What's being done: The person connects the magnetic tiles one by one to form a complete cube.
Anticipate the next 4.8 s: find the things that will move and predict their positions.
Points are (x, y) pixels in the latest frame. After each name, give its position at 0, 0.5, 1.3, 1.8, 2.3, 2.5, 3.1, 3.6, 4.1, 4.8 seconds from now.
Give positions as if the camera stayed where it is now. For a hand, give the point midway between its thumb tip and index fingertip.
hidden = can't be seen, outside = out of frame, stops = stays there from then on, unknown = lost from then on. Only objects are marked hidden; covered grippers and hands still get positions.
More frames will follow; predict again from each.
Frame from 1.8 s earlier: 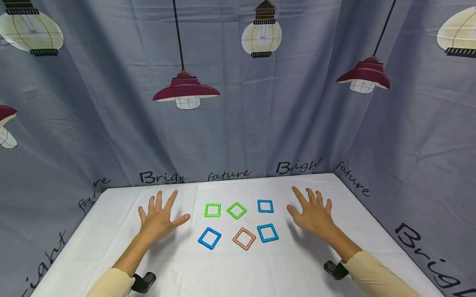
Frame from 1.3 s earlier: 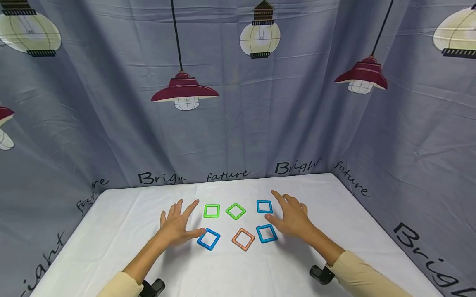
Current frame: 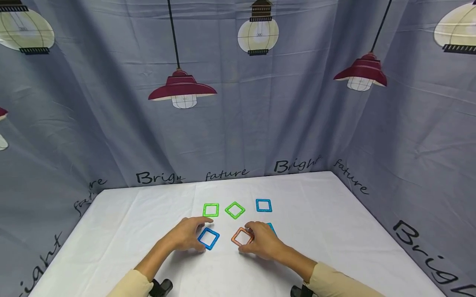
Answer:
blue square magnetic tile: (208, 238) (209, 238) (213, 235) (216, 235) (216, 235) (216, 234) (219, 231) stops
orange square magnetic tile: (242, 238) (241, 238) (234, 234) stops
left hand: (216, 237) (214, 238) (219, 238) (221, 237) (218, 237) (219, 235) (222, 223) (227, 222) stops

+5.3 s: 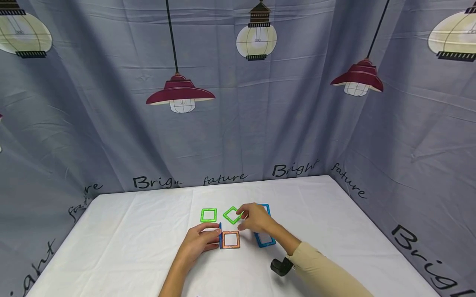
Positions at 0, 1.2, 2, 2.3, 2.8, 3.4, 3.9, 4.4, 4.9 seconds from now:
green square magnetic tile: (233, 215) (233, 215) (232, 221) (232, 223) (231, 224) stops

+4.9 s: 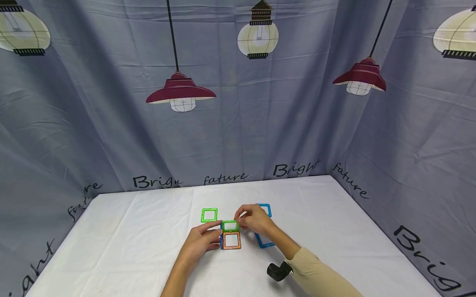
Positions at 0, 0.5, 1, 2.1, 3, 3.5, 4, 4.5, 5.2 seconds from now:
blue square magnetic tile: (266, 239) (266, 239) (266, 239) (266, 238) (251, 239) (250, 239) (249, 239) (249, 238) (243, 235)
right hand: (243, 221) (243, 221) (245, 219) (276, 240) (261, 242) (259, 242) (259, 242) (258, 239) (248, 231)

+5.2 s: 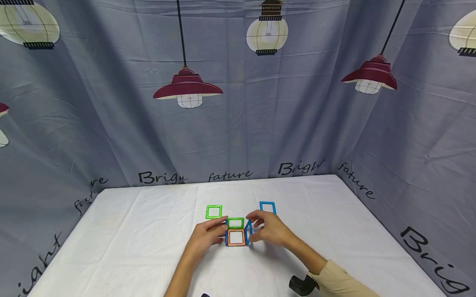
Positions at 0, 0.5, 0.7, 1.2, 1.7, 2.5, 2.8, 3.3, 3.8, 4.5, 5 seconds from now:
blue square magnetic tile: (226, 233) (227, 233) (226, 233) (226, 233) (227, 233) (229, 236) (235, 240) (239, 240) stops
blue square magnetic tile: (248, 233) (247, 232) (246, 232) (245, 232) (246, 232) (247, 228) (244, 225) (239, 222) stops
right hand: (254, 230) (251, 230) (250, 230) (249, 230) (250, 230) (256, 234) (258, 231) (253, 223) (252, 223) (258, 218) (277, 206)

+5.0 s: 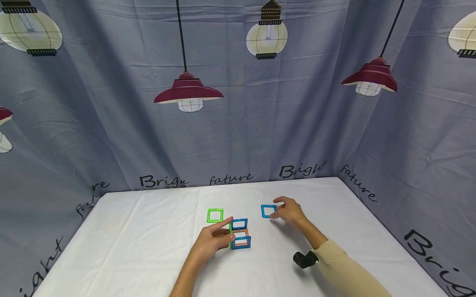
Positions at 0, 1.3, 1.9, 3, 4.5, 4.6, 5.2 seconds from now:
blue square magnetic tile: (269, 211) (267, 220) (259, 234) (253, 232) stops
right hand: (278, 209) (276, 222) (268, 235) (258, 230) (253, 226) stops

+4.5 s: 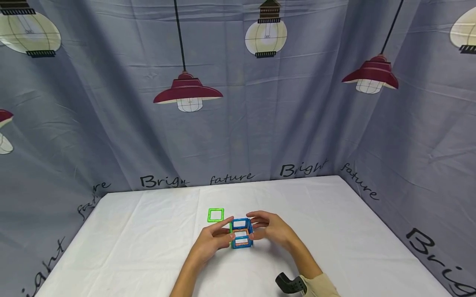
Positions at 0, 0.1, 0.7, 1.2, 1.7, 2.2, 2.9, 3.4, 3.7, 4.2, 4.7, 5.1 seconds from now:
green square magnetic tile: (216, 214) (216, 214) (216, 214) (216, 214) (216, 214) (217, 215) (217, 215) (226, 213) (234, 219) (241, 227) stops
left hand: (239, 226) (239, 226) (240, 226) (229, 223) (221, 212) (219, 214) (220, 217) (230, 216) (238, 222) (244, 230) stops

